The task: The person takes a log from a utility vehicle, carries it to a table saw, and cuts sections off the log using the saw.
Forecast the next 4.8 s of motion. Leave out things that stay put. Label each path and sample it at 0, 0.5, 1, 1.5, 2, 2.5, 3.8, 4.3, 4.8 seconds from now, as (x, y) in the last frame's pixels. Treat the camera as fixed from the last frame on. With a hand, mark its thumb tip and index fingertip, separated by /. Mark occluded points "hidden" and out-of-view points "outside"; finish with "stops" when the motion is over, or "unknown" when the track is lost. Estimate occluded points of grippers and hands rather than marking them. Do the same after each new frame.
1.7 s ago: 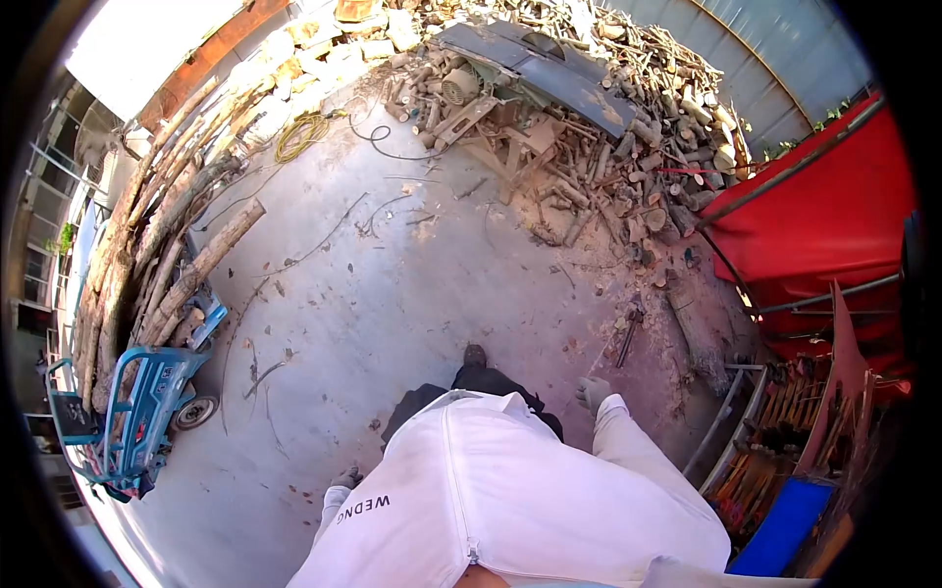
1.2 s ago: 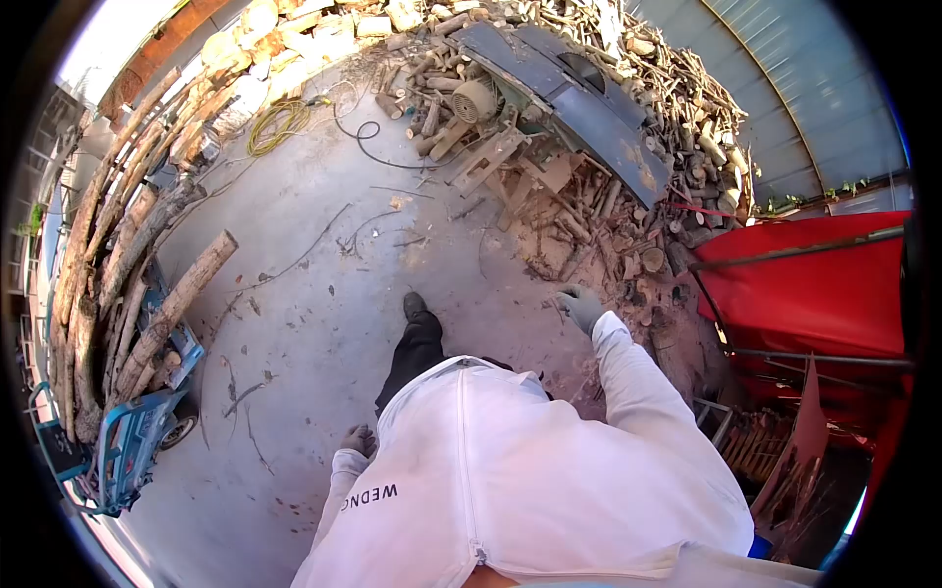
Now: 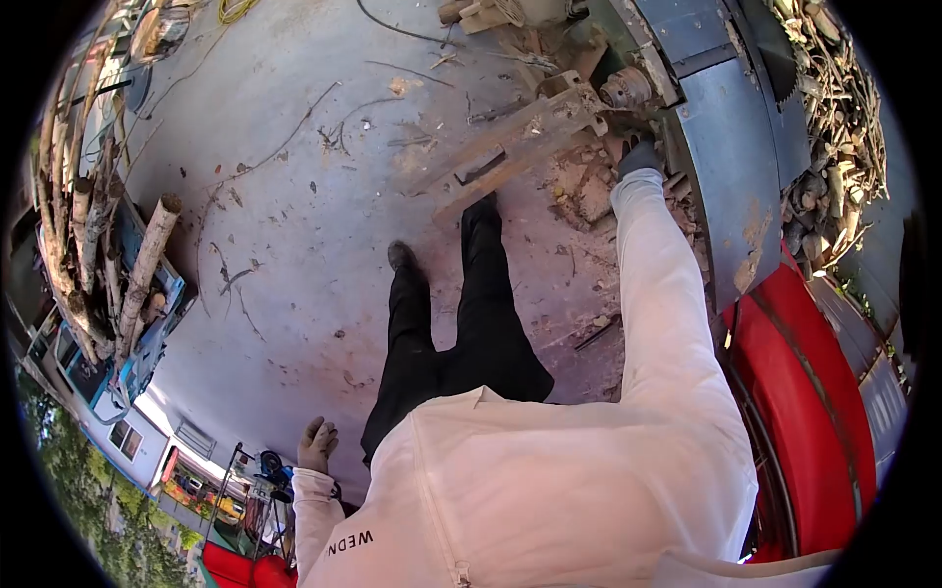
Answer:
left hand: (323, 427)/(320, 419) (346, 424)/(348, 415) (332, 389)/(333, 380) (327, 388)/(333, 385) (318, 411)/(318, 406) (336, 428)/(337, 420) (315, 402)/(321, 396) (335, 405)/(339, 398) (345, 400)/(348, 395)
right hand: (622, 148)/(632, 147) (579, 228)/(577, 229) (564, 242)/(565, 230) (427, 251)/(438, 243) (413, 285)/(414, 272) (318, 261)/(326, 258) (392, 252)/(403, 239) (387, 222)/(389, 235) (348, 276)/(352, 265)

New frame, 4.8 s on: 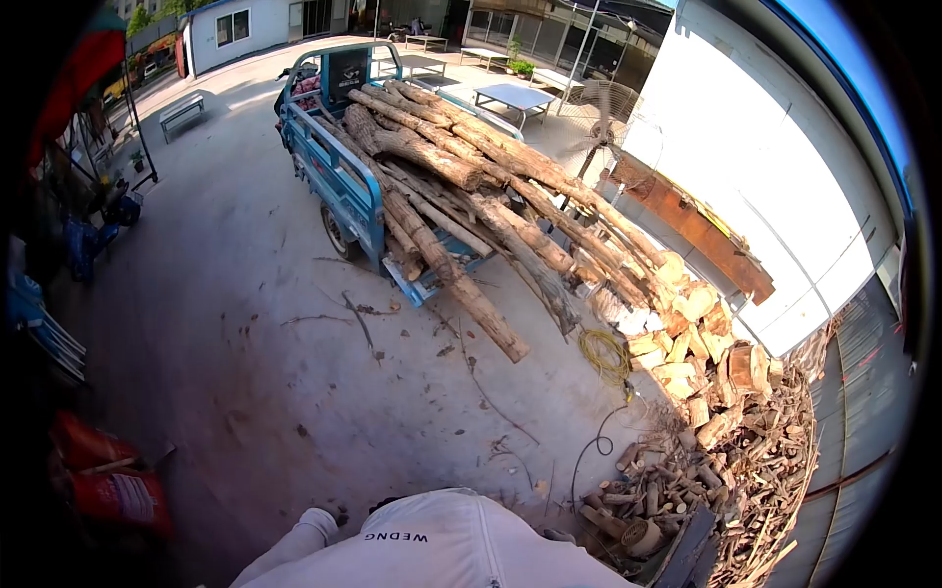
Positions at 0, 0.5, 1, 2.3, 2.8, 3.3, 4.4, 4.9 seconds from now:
left hand: (345, 503)/(346, 504) (334, 510)/(333, 508) (301, 522)/(303, 522) (216, 360)/(219, 362) (182, 285)/(182, 286) (188, 244)/(188, 247) (183, 188)/(181, 190) (189, 165)/(187, 168)
right hand: (544, 536)/(540, 533) (529, 509)/(528, 509) (491, 486)/(489, 489) (362, 309)/(368, 320) (283, 229)/(288, 237) (288, 216)/(292, 219) (247, 133)/(250, 138) (255, 150)/(257, 155)

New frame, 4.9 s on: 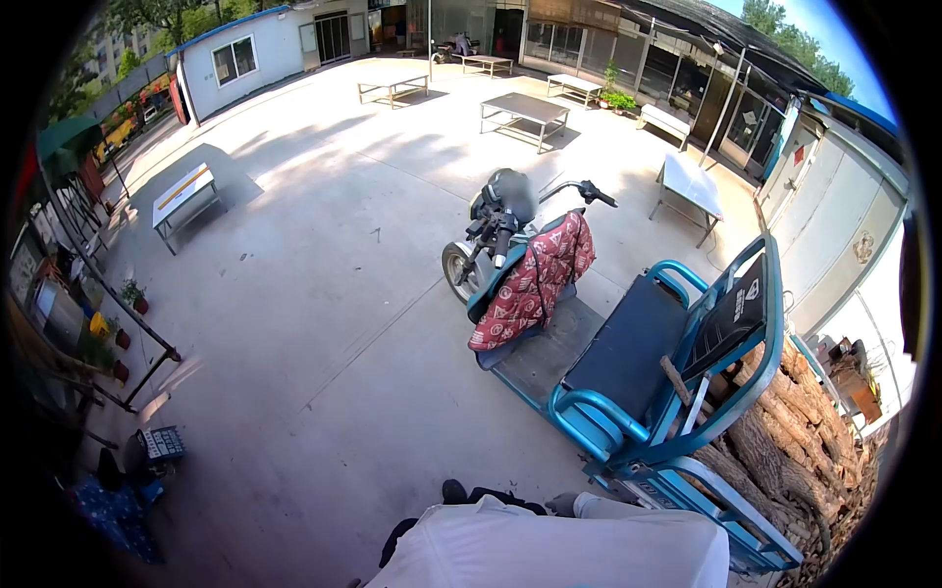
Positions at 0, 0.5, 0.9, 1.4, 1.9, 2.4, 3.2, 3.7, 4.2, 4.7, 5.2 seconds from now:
left hand: (368, 572)/(354, 565) (335, 480)/(325, 475) (289, 381)/(284, 377) (283, 324)/(280, 326) (289, 281)/(287, 281) (275, 269)/(275, 271) (302, 220)/(304, 219) (328, 266)/(330, 268) (419, 214)/(429, 200) (567, 178)/(588, 165) (521, 463)/(537, 477)
right hand: (544, 508)/(545, 509) (501, 405)/(499, 403) (457, 370)/(456, 370) (430, 304)/(431, 305) (410, 203)/(411, 199) (390, 255)/(395, 259) (347, 310)/(350, 320) (332, 419)/(337, 425) (368, 448)/(369, 452) (341, 492)/(341, 493) (373, 530)/(372, 527)

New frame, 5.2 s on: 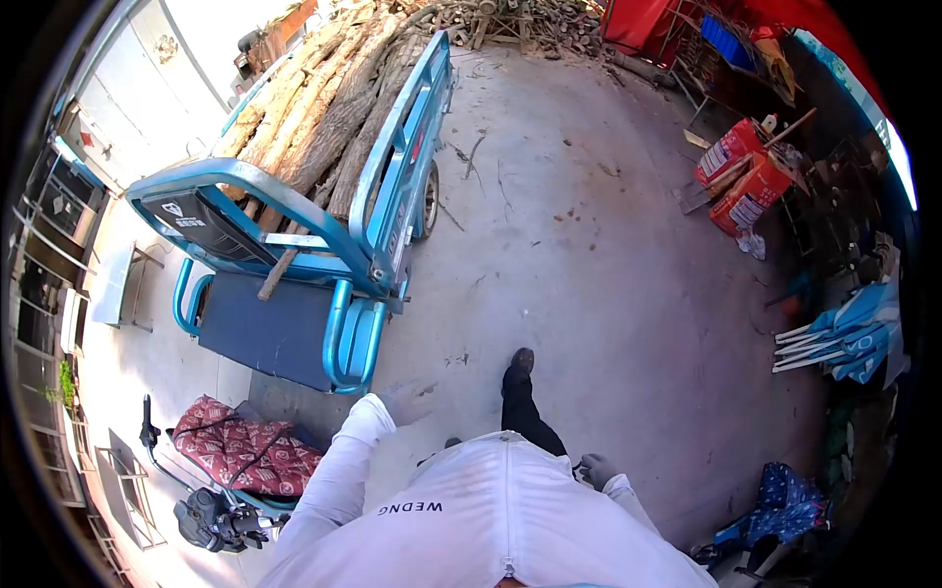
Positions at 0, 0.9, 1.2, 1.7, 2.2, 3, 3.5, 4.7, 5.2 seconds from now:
left hand: (434, 411)/(437, 384) (482, 237)/(474, 242) (499, 171)/(489, 179) (522, 100)/(516, 105) (541, 80)/(537, 85) (518, 37)/(515, 42) (517, 32)/(514, 37) (539, 6)/(537, 10) (544, 7)/(541, 11)
right hand: (584, 454)/(581, 455) (643, 267)/(639, 275) (647, 207)/(644, 215) (647, 149)/(645, 157) (645, 89)/(645, 94) (593, 49)/(594, 54) (563, 12)/(564, 16) (527, 13)/(527, 15) (528, 13)/(527, 14)

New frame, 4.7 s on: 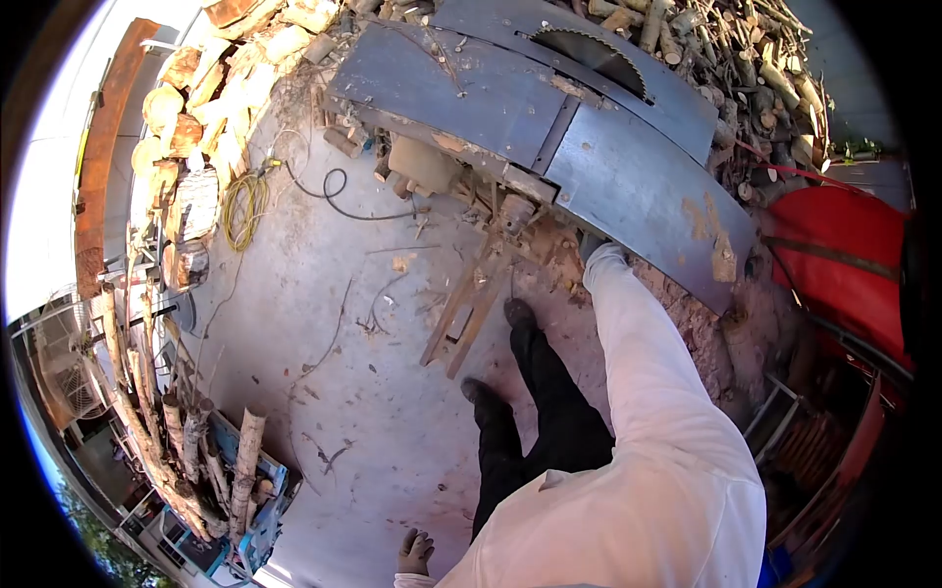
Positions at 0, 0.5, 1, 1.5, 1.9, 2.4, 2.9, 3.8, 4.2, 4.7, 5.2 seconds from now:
long thin log with a branch stub: hidden hidden hidden (255, 503) (255, 503) (255, 503) (255, 503) (241, 511) (245, 516) (192, 480) (222, 363)
left hand: (421, 539)/(415, 531) (435, 543)/(427, 534) (425, 533)/(420, 522) (427, 539)/(426, 532) (414, 546)/(417, 541) (350, 562)/(355, 557) (331, 550)/(338, 546) (230, 553)/(225, 539) (221, 539)/(218, 532) (234, 555)/(218, 542) (314, 530)/(287, 513)
right hand: (590, 217)/(588, 213) (593, 215)/(590, 210) (575, 370)/(570, 369) (435, 408)/(442, 399) (328, 452)/(333, 443) (250, 487)/(244, 472) (257, 509)/(254, 494) (212, 542)/(217, 537) (222, 533)/(218, 518) (281, 551)/(263, 527) outside/(250, 578)

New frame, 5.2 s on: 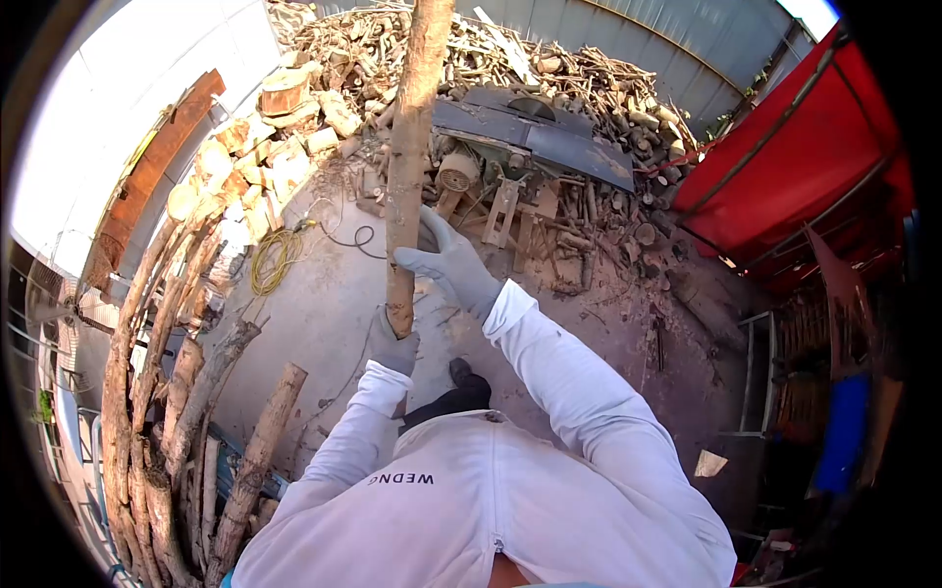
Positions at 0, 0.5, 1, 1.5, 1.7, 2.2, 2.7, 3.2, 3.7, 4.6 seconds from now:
long thin log with a branch stub: (409, 147) (537, 217) (524, 222) (505, 235) (491, 236) (522, 224) (512, 219) (486, 222) (529, 199) (514, 194)
left hand: (416, 334)/(391, 308) (437, 356)/(407, 320) (466, 361)/(435, 356) (474, 392)/(445, 376) (465, 393)/(436, 379) (508, 324)/(479, 326) (518, 308)/(492, 306) (527, 309)/(495, 312) (541, 286)/(519, 288) (541, 236)/(531, 240)
right hand: (402, 250)/(408, 210) (496, 224)/(496, 224) (510, 219)/(507, 223) (515, 213)/(512, 218) (504, 220)/(500, 224) (537, 190)/(532, 197) (524, 193)/(521, 205) (510, 200)/(510, 213) (553, 169)/(549, 184) (523, 193)/(527, 203)

